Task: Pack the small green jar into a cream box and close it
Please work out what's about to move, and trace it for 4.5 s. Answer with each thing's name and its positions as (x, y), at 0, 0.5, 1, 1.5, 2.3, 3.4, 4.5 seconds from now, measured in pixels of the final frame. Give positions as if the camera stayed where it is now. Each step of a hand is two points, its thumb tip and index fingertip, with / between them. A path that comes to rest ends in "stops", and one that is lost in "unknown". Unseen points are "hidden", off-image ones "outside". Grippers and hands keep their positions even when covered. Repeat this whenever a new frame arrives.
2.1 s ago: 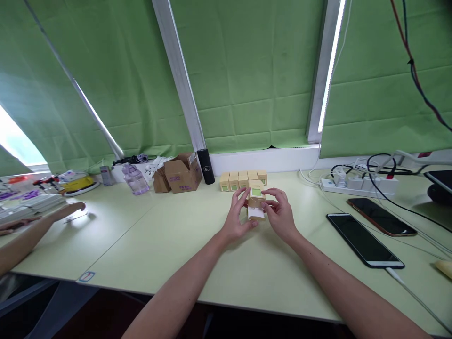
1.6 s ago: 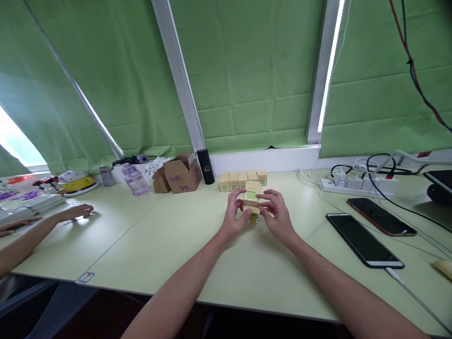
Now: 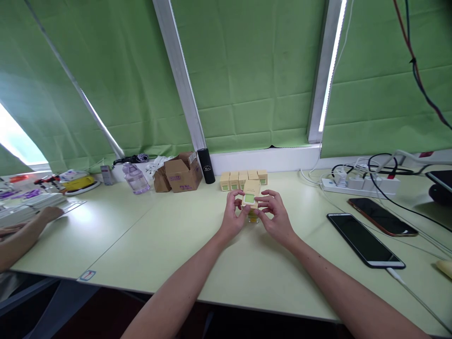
small cream cardboard box: (251, 196) (251, 195) (251, 194) (250, 188) (239, 195) (249, 210) (255, 215)
small green jar: (253, 217) (253, 217) (253, 217) (253, 217) (253, 217) (265, 209) (271, 189)
left hand: (250, 205)/(244, 195) (251, 206)/(245, 196) (250, 205)/(245, 196) (249, 205)/(243, 189) (239, 199)/(231, 191) (242, 201)/(242, 201) (243, 210)/(247, 196)
right hand: (254, 208)/(255, 202) (257, 206)/(255, 201) (258, 206)/(255, 202) (256, 210)/(249, 200) (257, 214)/(252, 200) (272, 213)/(266, 205) (272, 194)/(274, 183)

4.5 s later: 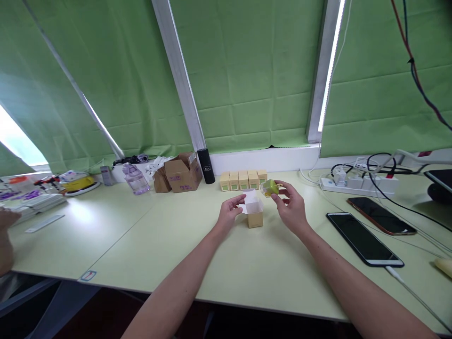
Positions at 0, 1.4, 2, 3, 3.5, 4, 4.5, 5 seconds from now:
small green jar: (270, 188) (257, 208) (255, 211) (256, 213) stops
left hand: (243, 210)/(247, 196) (245, 213)/(250, 198) (245, 213)/(250, 198) (245, 212)/(250, 198) (243, 208)/(249, 198) (251, 206)/(249, 197) (255, 207)/(249, 198) (255, 209)/(248, 199)
right hand: (272, 193)/(273, 183) (262, 214)/(260, 205) (260, 207)/(257, 209) (257, 208)/(255, 211) (270, 201)/(264, 198) (268, 203)/(266, 197) (267, 205)/(267, 197) (266, 207)/(266, 197)

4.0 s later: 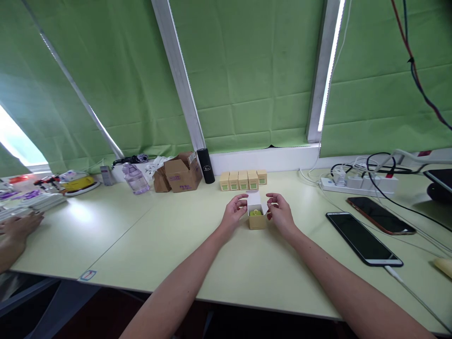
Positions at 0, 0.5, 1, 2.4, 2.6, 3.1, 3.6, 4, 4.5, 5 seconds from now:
left hand: (250, 206)/(249, 197) (254, 207)/(248, 198) (254, 209)/(248, 198) (255, 209)/(248, 198) (255, 209)/(247, 198) (254, 209)/(248, 201) (254, 209)/(249, 206) stops
right hand: (268, 203)/(266, 197) (267, 204)/(266, 197) (266, 207)/(265, 197) (258, 208)/(261, 200) (257, 208)/(260, 200) (257, 208)/(259, 200) (258, 207)/(259, 201) (261, 205)/(260, 201) (260, 211)/(261, 211) (262, 213)/(261, 214)

